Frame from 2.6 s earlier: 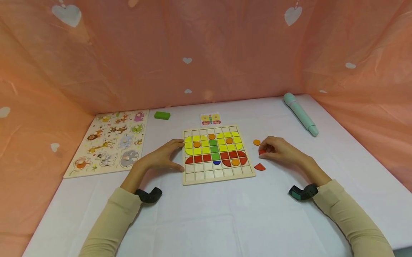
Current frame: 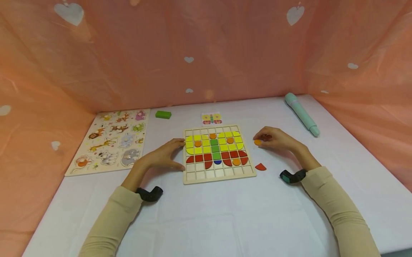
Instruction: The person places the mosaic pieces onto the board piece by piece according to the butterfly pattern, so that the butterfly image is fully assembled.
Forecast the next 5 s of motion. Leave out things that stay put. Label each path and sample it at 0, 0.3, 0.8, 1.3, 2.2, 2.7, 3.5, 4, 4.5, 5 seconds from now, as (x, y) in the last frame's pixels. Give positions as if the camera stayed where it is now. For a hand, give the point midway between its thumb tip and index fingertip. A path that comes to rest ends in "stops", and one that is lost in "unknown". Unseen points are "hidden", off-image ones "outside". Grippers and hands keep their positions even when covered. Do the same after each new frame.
orange round mosaic piece: (257, 142) (248, 139) (199, 160) (200, 165) (200, 166) (200, 166) (200, 166) (200, 166) hidden hidden
red quarter-circle mosaic piece: (261, 167) (261, 167) (261, 167) (261, 167) (261, 167) (261, 167) (260, 167) (240, 156) (191, 162) (190, 166)
right hand: (254, 142) (244, 140) (196, 160) (194, 167) (203, 159) (251, 156) (256, 169) (235, 160) (187, 164) (185, 168)

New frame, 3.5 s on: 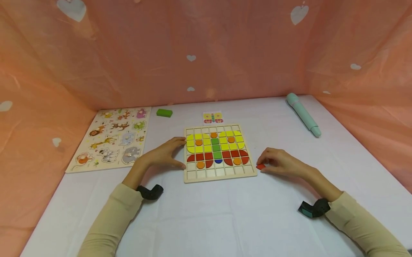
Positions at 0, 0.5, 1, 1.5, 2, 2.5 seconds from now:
red quarter-circle mosaic piece: (261, 166) (241, 155) (192, 161) (190, 165) stops
right hand: (257, 169) (236, 159) (188, 163) (186, 167) stops

